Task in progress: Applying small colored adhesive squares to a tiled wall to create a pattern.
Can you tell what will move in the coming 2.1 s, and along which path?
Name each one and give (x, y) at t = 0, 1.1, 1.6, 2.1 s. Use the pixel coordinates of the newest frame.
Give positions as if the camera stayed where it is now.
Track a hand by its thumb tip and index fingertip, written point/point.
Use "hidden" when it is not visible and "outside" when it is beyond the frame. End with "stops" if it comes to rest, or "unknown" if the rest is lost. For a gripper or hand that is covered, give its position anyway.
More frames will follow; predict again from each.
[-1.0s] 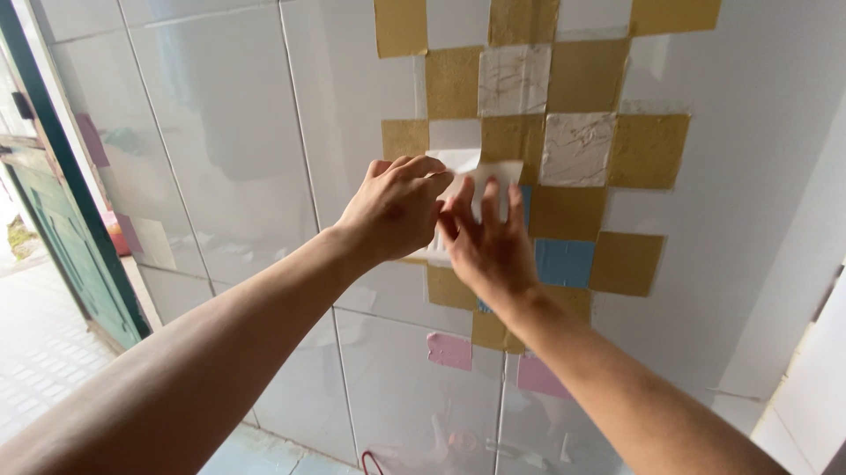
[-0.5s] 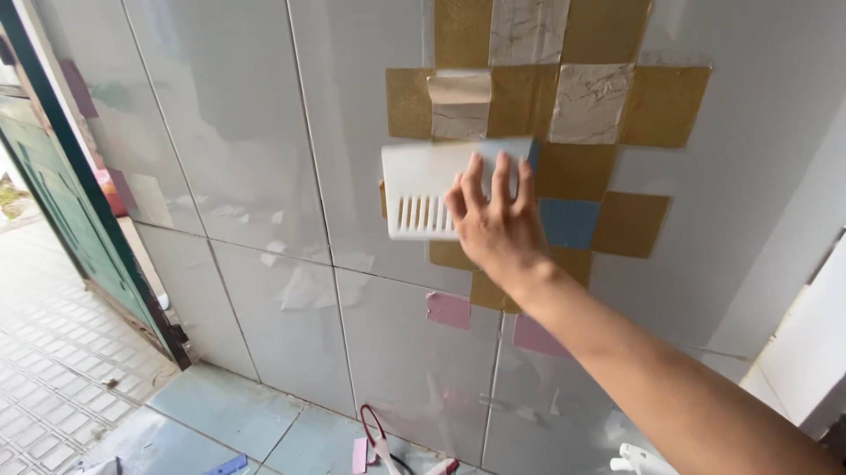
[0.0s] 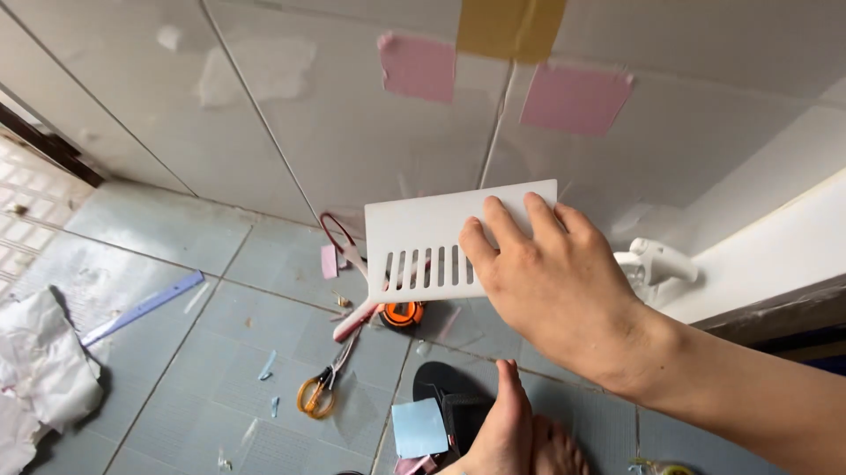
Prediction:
white slotted plastic scraper: (460, 243) (475, 322) outside outside
left hand: (509, 378)/(574, 404) (470, 444)/(451, 434) unknown
right hand: (511, 265)/(494, 228) (546, 337)/(505, 296) outside outside

